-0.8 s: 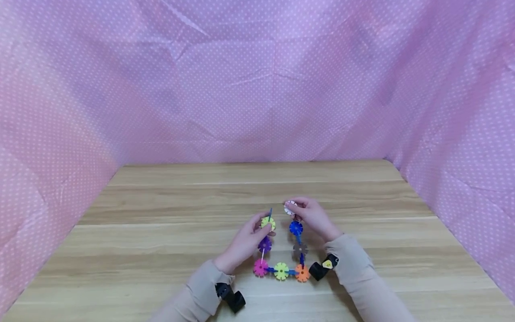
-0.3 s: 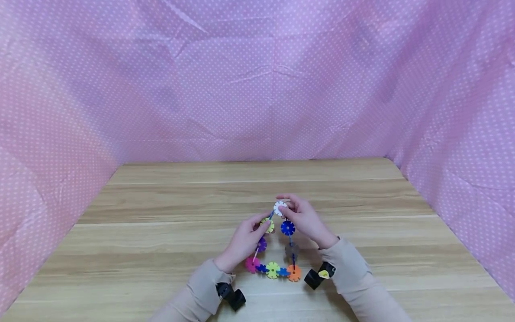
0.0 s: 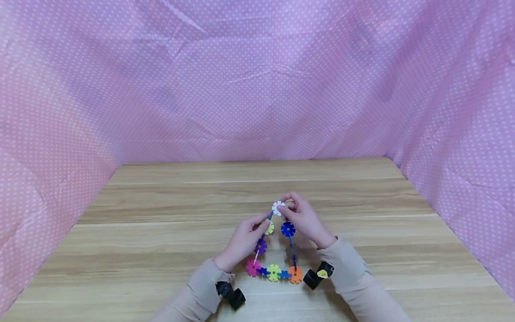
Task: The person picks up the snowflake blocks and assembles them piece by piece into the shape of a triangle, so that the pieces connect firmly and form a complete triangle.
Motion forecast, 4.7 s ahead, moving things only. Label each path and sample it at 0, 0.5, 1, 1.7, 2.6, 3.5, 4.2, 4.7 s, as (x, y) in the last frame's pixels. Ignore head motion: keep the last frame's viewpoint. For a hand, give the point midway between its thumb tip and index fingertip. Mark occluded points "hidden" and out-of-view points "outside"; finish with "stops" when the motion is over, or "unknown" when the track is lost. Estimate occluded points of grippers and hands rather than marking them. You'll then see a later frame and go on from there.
multicolored snowflake block assembly: (275, 251) (276, 253) (274, 252) (268, 260) (273, 263) (268, 263) (267, 260) (272, 252)
white snowflake block: (278, 208) (277, 209) (276, 210) (271, 217) (270, 221) (266, 223) (265, 223) (267, 216)
left hand: (270, 219) (270, 221) (269, 221) (267, 230) (268, 235) (263, 224) (264, 225) (262, 219)
right hand: (277, 207) (276, 206) (274, 207) (268, 216) (271, 220) (270, 238) (267, 237) (271, 229)

